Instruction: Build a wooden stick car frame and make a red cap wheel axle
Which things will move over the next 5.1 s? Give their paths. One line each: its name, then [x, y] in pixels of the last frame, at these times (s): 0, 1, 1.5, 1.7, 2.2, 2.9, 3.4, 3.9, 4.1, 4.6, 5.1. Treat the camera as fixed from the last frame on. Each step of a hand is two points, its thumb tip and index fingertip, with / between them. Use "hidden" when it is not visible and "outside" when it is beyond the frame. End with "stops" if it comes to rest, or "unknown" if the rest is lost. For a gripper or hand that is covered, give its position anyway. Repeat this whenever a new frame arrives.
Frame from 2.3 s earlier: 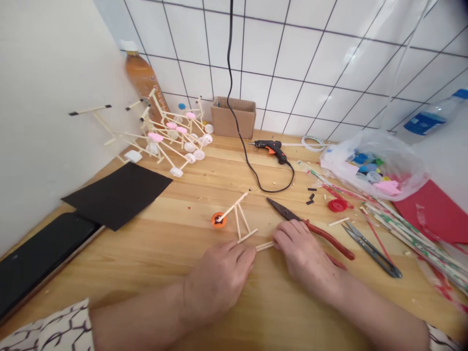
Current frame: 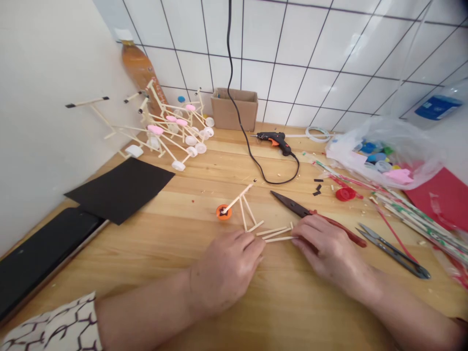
left hand: [261, 253]/[263, 253] [261, 254]/[262, 251] [259, 252]/[261, 249] [260, 254]/[264, 251] [261, 257]/[266, 251] [260, 263]/[267, 249] [263, 262]/[268, 248] [261, 257]/[264, 245] [259, 252]/[261, 236] [254, 254]/[261, 240] [257, 248]/[266, 238]

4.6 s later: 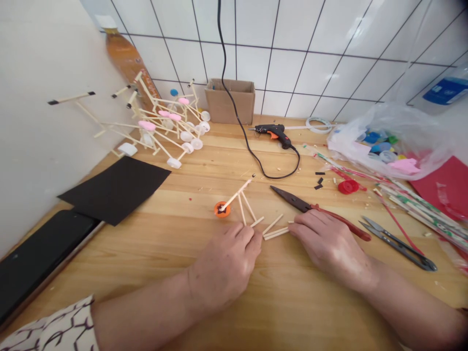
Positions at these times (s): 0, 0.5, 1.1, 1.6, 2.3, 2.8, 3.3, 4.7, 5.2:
wooden axle stick: [277, 234] [280, 237] [287, 236] [289, 240] [296, 247] stops
thin wooden stick: [273, 224] [274, 224] [284, 225] [285, 227] [294, 222] [292, 222] [301, 225] [283, 220] [286, 219]
thin wooden stick: [276, 232] [279, 233] [284, 230] [286, 232] [290, 229] [293, 227] [308, 228] stops
left hand: [254, 251]/[261, 237] [257, 245]/[266, 235] [265, 242]/[273, 236] [271, 238]/[270, 242] [276, 233]/[277, 234] [273, 231]/[277, 231] [297, 239]/[298, 243] [282, 230]/[283, 231] [285, 228]/[285, 229]
right hand: [301, 229]/[289, 235] [300, 228]/[289, 234] [303, 227]/[295, 235] [304, 230]/[301, 239] [308, 231]/[306, 236] [306, 226]/[301, 226] [301, 227]/[303, 237] [301, 227]/[308, 238] [302, 227]/[308, 240]

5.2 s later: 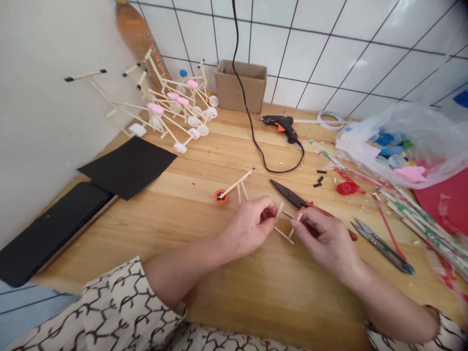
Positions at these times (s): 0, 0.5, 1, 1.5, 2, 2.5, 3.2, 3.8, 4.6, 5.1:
wooden axle stick: [284, 235] [284, 235] [284, 235] [284, 235] [284, 235] [287, 222] [292, 228] [291, 231] [287, 236] [287, 238]
thin wooden stick: [279, 213] [284, 217] [296, 219] [289, 219] [276, 209] [279, 210] [283, 212] stops
thin wooden stick: [295, 225] [295, 225] [299, 221] [291, 226] [277, 214] [280, 215] [285, 217] stops
left hand: [277, 220]/[277, 222] [280, 223]/[282, 227] [284, 228]/[284, 235] [265, 239]/[268, 237] [263, 230]/[267, 235] [274, 219]/[279, 224] [284, 234]/[280, 242] [290, 235]/[286, 245] [280, 233]/[279, 243] [278, 234]/[276, 244]
right hand: [292, 222]/[297, 234] [291, 222]/[294, 233] [290, 222]/[292, 227] [287, 214]/[290, 222] [287, 211]/[279, 213] [294, 222]/[290, 229] [300, 220]/[304, 237] [296, 218]/[300, 228] [346, 202]/[358, 226] [346, 192]/[339, 182]

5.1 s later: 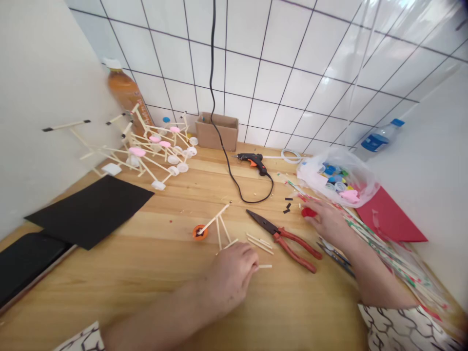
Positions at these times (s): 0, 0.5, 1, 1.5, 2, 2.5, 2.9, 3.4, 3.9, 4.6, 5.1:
wooden axle stick: [263, 266] [257, 260] [256, 250] [256, 250] [257, 268] [266, 264] [270, 263] [268, 266] [268, 260] [267, 260] [267, 255]
red bottle cap: [309, 211] [283, 259] [282, 253] [273, 251] [267, 262] [267, 257] [266, 254] [257, 250] stops
red bottle cap: [308, 214] [282, 264] [275, 259] stops
left hand: [255, 263]/[254, 274] [251, 258]/[251, 266] [256, 253]/[254, 263] [261, 254]/[263, 264] [269, 278]/[276, 278] [268, 264]/[271, 269] [269, 258]/[271, 265] [262, 248]/[264, 239] [261, 248]/[264, 245] stops
right hand: [308, 215]/[301, 206] [283, 266]/[272, 256] [286, 253]/[275, 241] [276, 245]/[268, 247] [271, 253]/[264, 257] [267, 265]/[261, 265] [271, 263]/[273, 271] [273, 259]/[273, 270] [276, 265]/[268, 260] [276, 265]/[267, 265] [274, 257]/[269, 267]

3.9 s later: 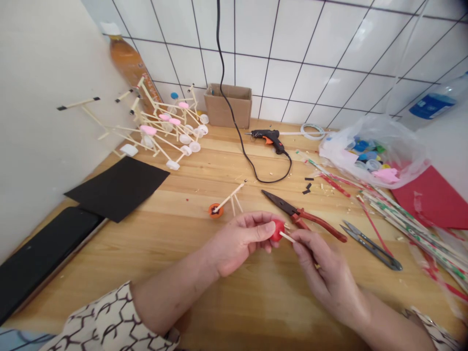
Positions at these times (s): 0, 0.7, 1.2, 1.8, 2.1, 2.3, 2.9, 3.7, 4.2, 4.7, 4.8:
wooden axle stick: [294, 242] [293, 242] [293, 237] [292, 241] [293, 241] [292, 241] [291, 248] [291, 252] [293, 253] [292, 245] [293, 239]
red bottle cap: [276, 230] [276, 230] [275, 229] [276, 230] [275, 231] [276, 232] [276, 237] [278, 242] [280, 245] [280, 232] [275, 228]
left hand: [283, 228]/[285, 225] [285, 231]/[285, 225] [283, 228]/[282, 226] [284, 229]/[282, 227] [284, 230]/[282, 228] [286, 232]/[282, 229] [290, 251]/[282, 239] [292, 256]/[285, 242] [293, 258]/[286, 247] [291, 243]/[287, 232] [285, 230]/[285, 228]
right hand: [297, 247]/[288, 241] [297, 246]/[287, 246] [296, 238]/[290, 248] [299, 246]/[289, 243] [300, 247]/[290, 243] [299, 249]/[289, 244] [296, 252]/[294, 266] [300, 262]/[291, 264] [298, 258]/[297, 273] [296, 243]/[293, 264] [300, 239]/[294, 258]

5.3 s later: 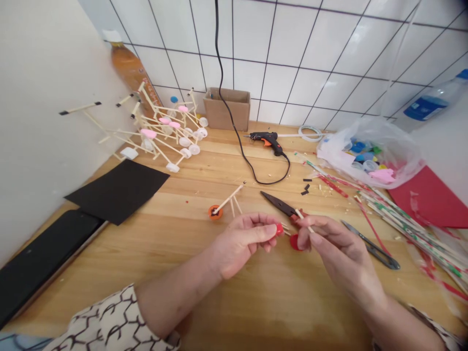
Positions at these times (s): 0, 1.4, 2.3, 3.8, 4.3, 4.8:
wooden axle stick: [306, 222] [298, 242] [290, 244] [280, 255] stops
red bottle cap: [276, 230] [289, 246] [281, 238] [282, 256] [283, 263] [283, 263]
left hand: [282, 230]/[282, 226] [296, 261]/[298, 240] [285, 245]/[290, 233] [305, 282]/[293, 262] [303, 288]/[298, 267] [303, 284]/[301, 264]
right hand: [310, 236]/[302, 222] [285, 244]/[289, 254] [303, 253]/[292, 246] [294, 268]/[287, 277] [295, 272]/[295, 292] [298, 275]/[295, 289]

